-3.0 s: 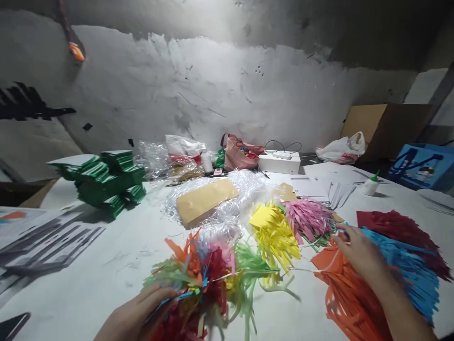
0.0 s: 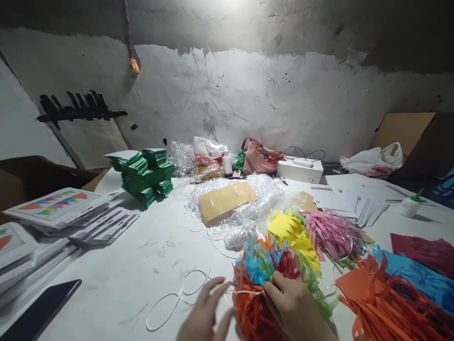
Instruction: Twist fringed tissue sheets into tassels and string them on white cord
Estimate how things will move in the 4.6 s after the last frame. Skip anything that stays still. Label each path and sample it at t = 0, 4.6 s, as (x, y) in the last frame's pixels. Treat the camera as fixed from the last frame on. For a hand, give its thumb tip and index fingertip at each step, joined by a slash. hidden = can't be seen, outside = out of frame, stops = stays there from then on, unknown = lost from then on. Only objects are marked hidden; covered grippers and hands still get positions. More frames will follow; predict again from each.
multicolored tissue tassel garland on white cord: (273, 282) (252, 286)
right hand: (267, 287)/(267, 295) (312, 271)/(319, 285)

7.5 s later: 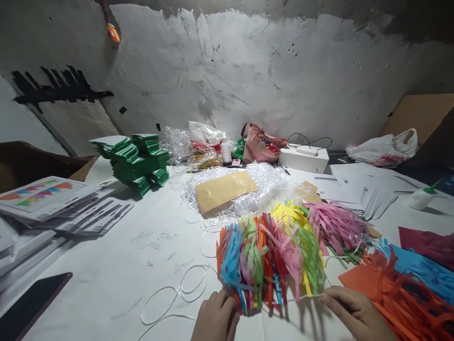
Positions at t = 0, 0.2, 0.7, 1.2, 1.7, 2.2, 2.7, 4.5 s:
multicolored tissue tassel garland on white cord: (270, 260) (269, 260) (267, 260) (265, 250) (269, 260) (285, 256) (304, 275) (208, 250)
right hand: (321, 298)/(324, 314) (325, 298)/(325, 312) (325, 293)/(322, 302) (303, 190)/(299, 203) (256, 233)/(263, 239) (282, 240)/(292, 247) (288, 238)/(314, 239) (395, 201)/(396, 197)

